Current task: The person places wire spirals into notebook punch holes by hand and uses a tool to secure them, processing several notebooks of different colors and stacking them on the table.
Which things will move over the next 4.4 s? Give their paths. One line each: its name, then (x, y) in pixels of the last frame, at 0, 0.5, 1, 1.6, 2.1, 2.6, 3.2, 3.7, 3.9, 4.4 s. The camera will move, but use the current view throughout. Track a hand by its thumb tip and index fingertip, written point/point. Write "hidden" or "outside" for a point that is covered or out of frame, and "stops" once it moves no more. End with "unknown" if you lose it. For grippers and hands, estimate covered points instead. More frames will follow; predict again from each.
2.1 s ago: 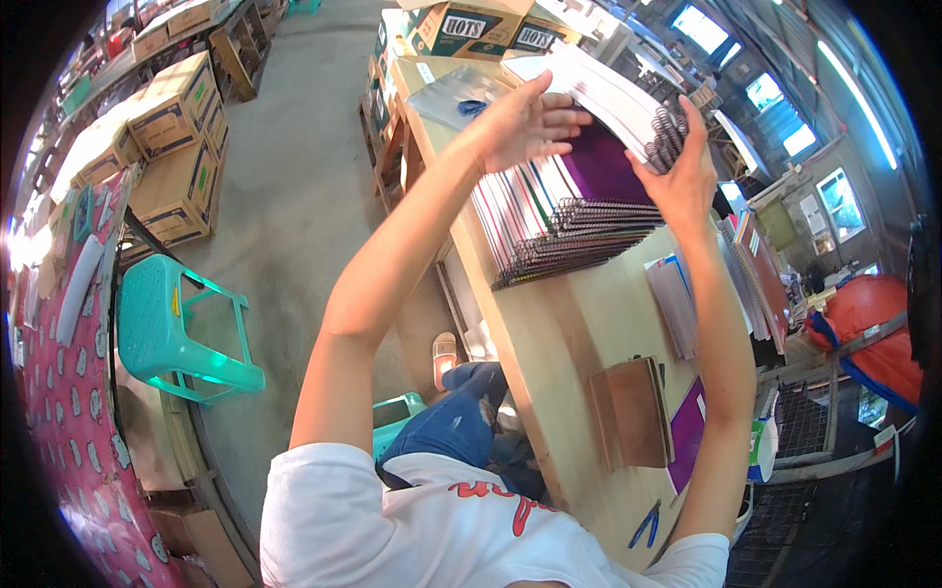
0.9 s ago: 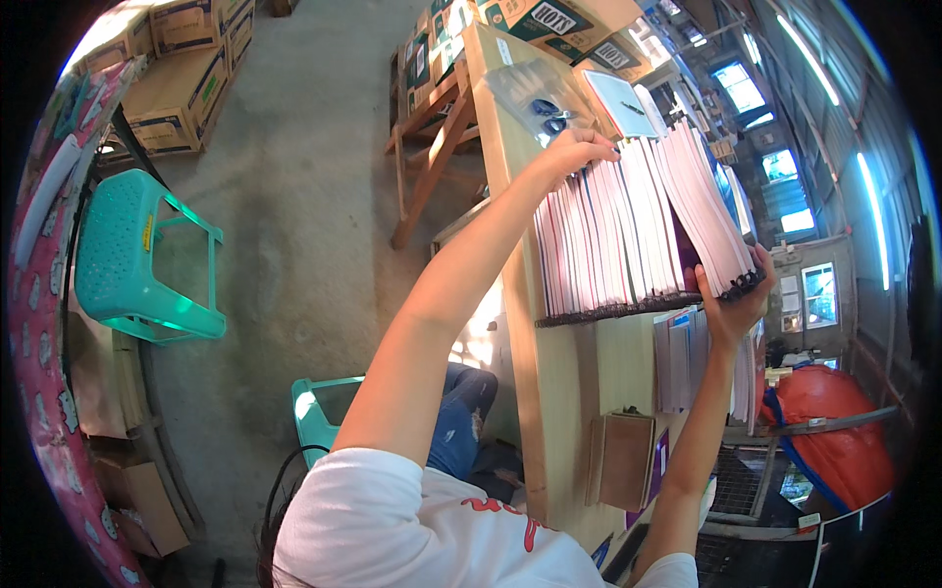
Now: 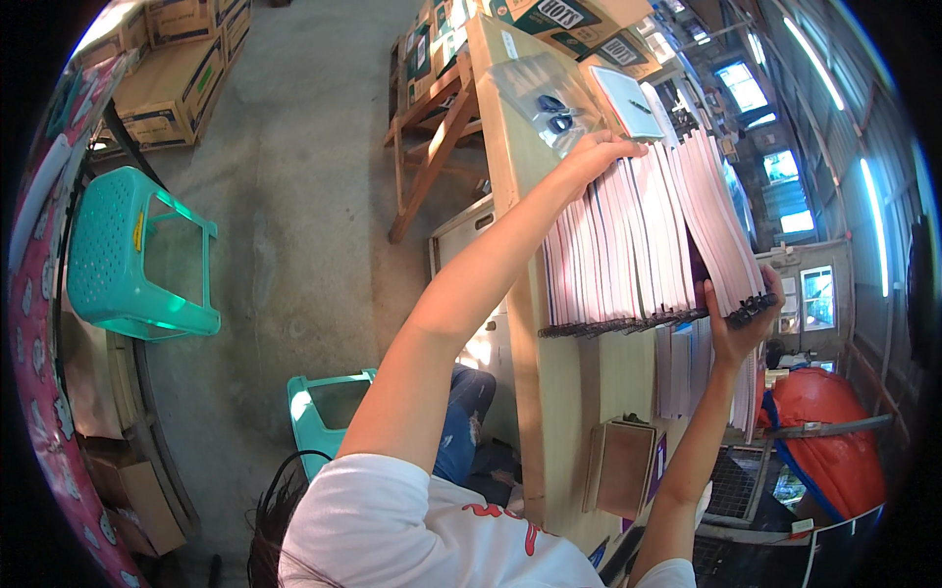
bundle of spiral notebooks with blue top cover: (717, 220) (724, 213) (732, 225) (746, 241) (776, 265) (782, 249) (791, 278) (766, 253) (758, 242) (765, 224)
purple spiral notebook: hidden hidden hidden hidden (734, 309) (734, 309) (734, 309) (734, 309) (737, 297) (774, 293)
left hand: (643, 152)/(627, 154) (637, 137)/(608, 108) (711, 198)/(707, 201) (695, 203)/(692, 192) (692, 202)/(690, 190) (686, 204)/(681, 190) (689, 215)/(681, 191) (682, 216)/(683, 198) (700, 228)/(695, 202) (700, 267)/(754, 171)
right hand: (711, 282)/(767, 267) (725, 272)/(776, 263) (709, 288)/(770, 273) (713, 342)/(761, 284) (737, 313)/(759, 308) (765, 303)/(787, 286) (747, 293)/(772, 279) (722, 294)/(793, 260) (725, 278)/(770, 249) (756, 270)/(791, 248)

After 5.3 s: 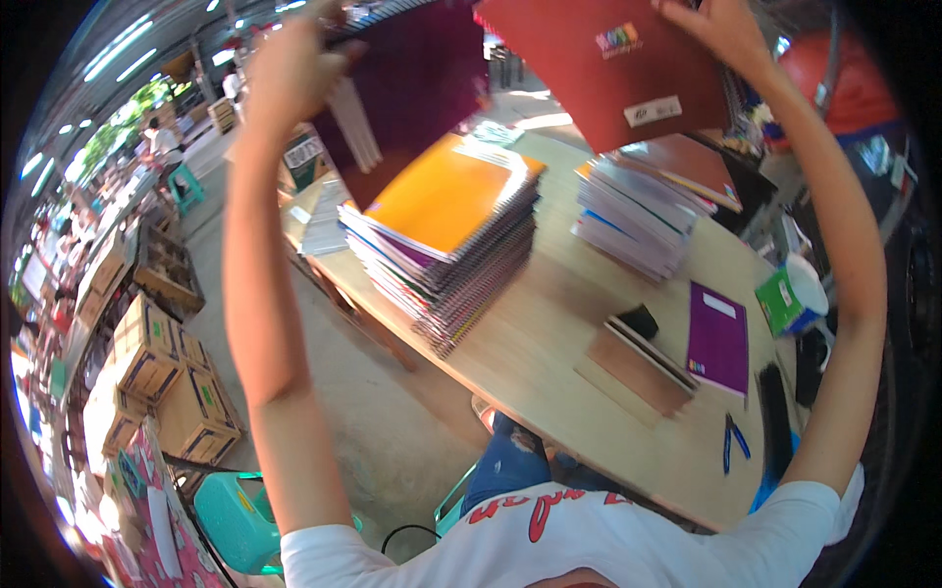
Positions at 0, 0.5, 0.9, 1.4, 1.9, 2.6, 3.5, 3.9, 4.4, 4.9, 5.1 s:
bundle of spiral notebooks with blue top cover: (611, 62) (698, 106) (753, 146) (801, 193) (658, 76) (497, 97) (428, 167) (418, 179) (401, 174) (414, 170) (414, 170)
purple spiral notebook: (405, 91) (682, 112) (668, 159) stops
left hand: (349, 55)/(332, 28) (599, 58)/(580, 54) (664, 140)/(646, 107) (769, 354)/(793, 292) (700, 176)/(650, 81) (393, 85)/(397, 75) (349, 168)/(358, 193) (277, 175)/(303, 184) (292, 171)/(336, 171) (340, 212)/(336, 188) (333, 208)/(334, 189)

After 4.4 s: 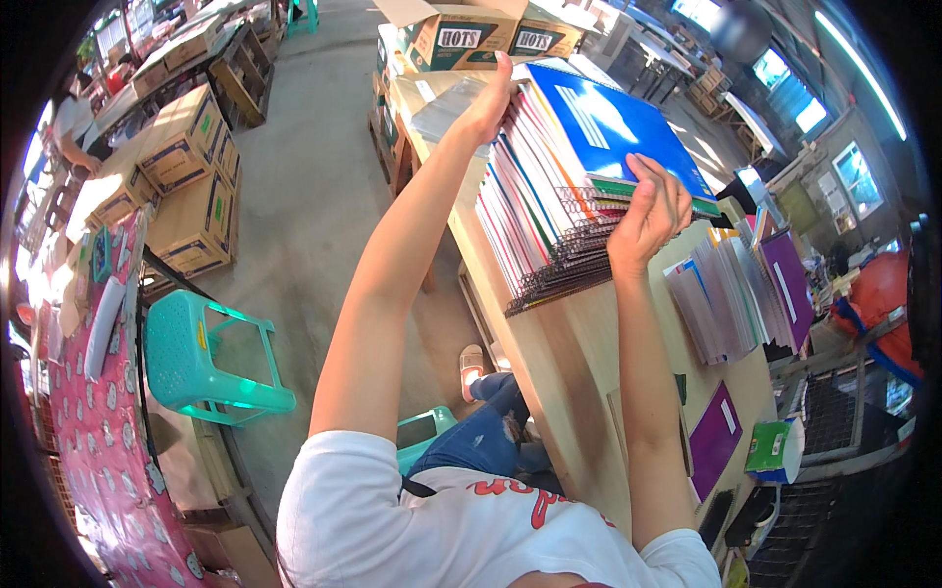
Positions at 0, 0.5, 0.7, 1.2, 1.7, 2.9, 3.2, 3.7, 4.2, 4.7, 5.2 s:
purple spiral notebook: (787, 284) (787, 284) (787, 284) (787, 284) (787, 284) (787, 284) (794, 282) (788, 272) (775, 139) (715, 114) (610, 141)
left hand: (501, 52)/(530, 83) (527, 123)/(533, 100) (519, 115)/(529, 99) (531, 113)/(534, 106) (540, 101)/(536, 102) (543, 77)/(537, 75) (546, 75)/(541, 72) (537, 73)/(533, 69) outside/(674, 54) (634, 20)/outside (558, 73)/(564, 59)
right hand: (646, 181)/(633, 160) (601, 391)/(599, 384) (568, 402)/(568, 392) (568, 399)/(570, 386) (567, 399)/(568, 387) (767, 339)/(780, 327) (778, 309)/(785, 278) (792, 309)/(793, 286) unknown

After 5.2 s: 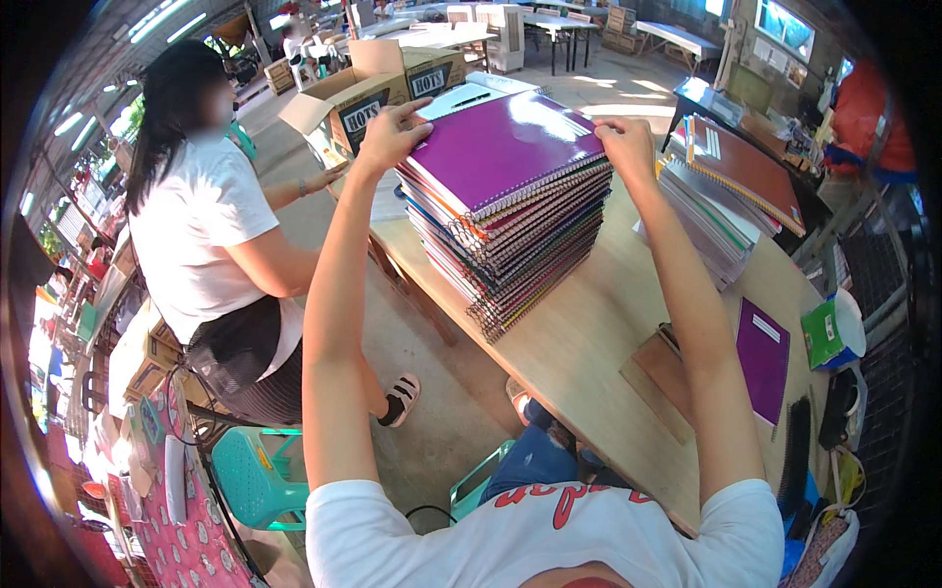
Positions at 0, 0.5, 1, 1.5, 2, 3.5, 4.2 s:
purple spiral notebook: (500, 147) (509, 144) (486, 138) (540, 156) (540, 156) (540, 156) hidden
brown and yellow spiral notebooks: (743, 169) (743, 169) (743, 169) (743, 169) (745, 180) (509, 114) (500, 134)
left hand: (421, 120)/(421, 103) (424, 119)/(439, 119) (381, 122)/(393, 120) (692, 192)/(679, 166) (697, 154)/(684, 161) (463, 136)/(447, 152) (368, 111)/(381, 110)
right hand: (593, 124)/(594, 125) (615, 114)/(606, 121) (603, 112)/(598, 117) (818, 194)/(825, 205) (782, 197)/(779, 212) (575, 91)/(580, 94) (611, 87)/(598, 105)

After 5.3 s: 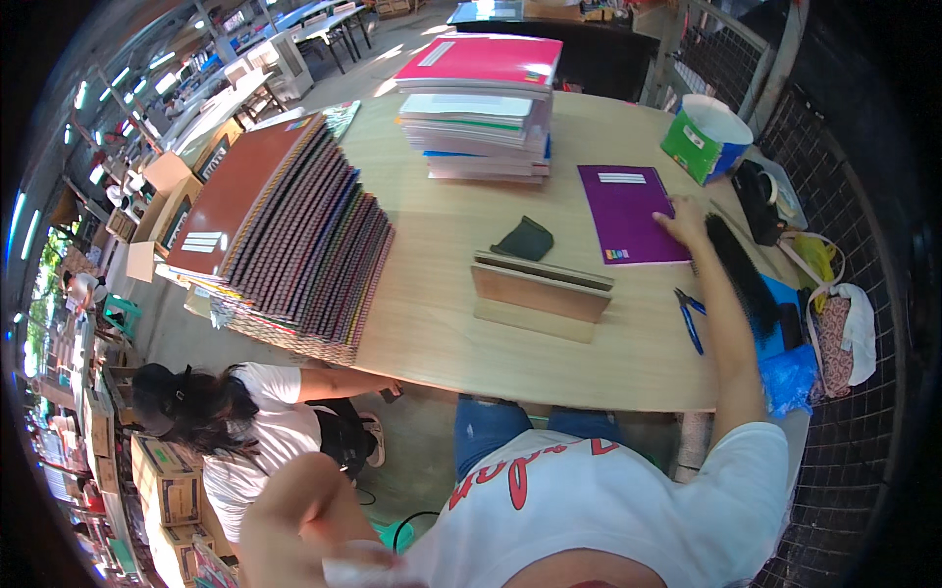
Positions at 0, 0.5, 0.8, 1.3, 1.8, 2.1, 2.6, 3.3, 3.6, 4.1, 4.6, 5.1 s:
purple notebook with white label: (633, 213) (632, 203) (620, 170) stops
pink punched notebook: (480, 62) (480, 62) (469, 60) (517, 80) (545, 88) (548, 81) (646, 96) (469, 207) (454, 217) (515, 251) (549, 259) (567, 257)
left hand: (314, 508)/(322, 475) (518, 236)/(539, 164) (517, 94)/(527, 68) (549, 124)/(559, 108) (444, 87)/(455, 83) (460, 58)/(457, 63) (419, 51)/(391, 36) (428, 248)/(412, 218) (422, 254)/(405, 227) (451, 295)/(436, 252) (486, 294)/(464, 257) (540, 309)/(495, 250)
right hand: (650, 216)/(663, 200) (603, 269)/(600, 234) (610, 234)/(604, 203) (597, 96)/(570, 110) (621, 104)/(611, 90) (611, 94)/(604, 82) (699, 134)/(697, 118) (548, 221)/(541, 193) (534, 226)/(528, 193) (579, 280)/(577, 247) (580, 304)/(591, 272) (685, 259)/(693, 250)

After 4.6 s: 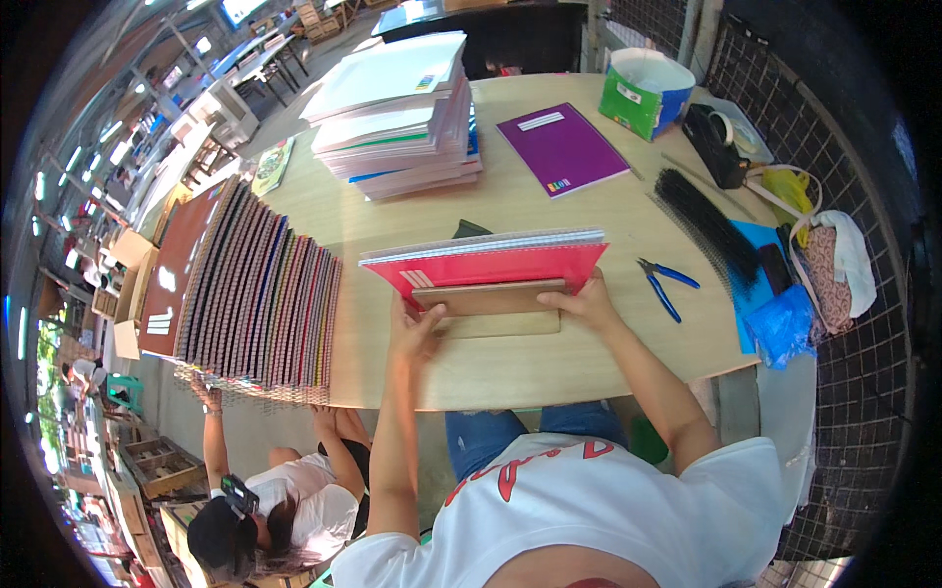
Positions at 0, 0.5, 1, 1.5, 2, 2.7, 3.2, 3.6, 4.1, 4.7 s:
pink punched notebook: (486, 265) (484, 267) (467, 274) (468, 278) (468, 304) (462, 283) stops
black wire spiral: hidden (676, 227) (678, 238) (645, 258) (658, 274) (637, 288) (636, 275) (647, 271) (659, 273) (620, 276)
left hand: (440, 309)/(413, 276) (468, 328)/(400, 281) (578, 262)/(579, 242) (565, 280)/(568, 268) (558, 332)/(564, 321) (569, 290)/(565, 278) (570, 273)/(563, 264) (564, 272)/(561, 260) (562, 278)/(566, 267) (560, 279)/(565, 270)
right hand: (538, 299)/(544, 263) (649, 225)/(656, 213) (663, 218)/(661, 204) (623, 259)/(611, 241) (610, 326)/(599, 318) (610, 300)/(603, 281) (607, 279)/(600, 262) (608, 271)/(602, 259) (590, 281)/(598, 264) (588, 283)/(596, 269)

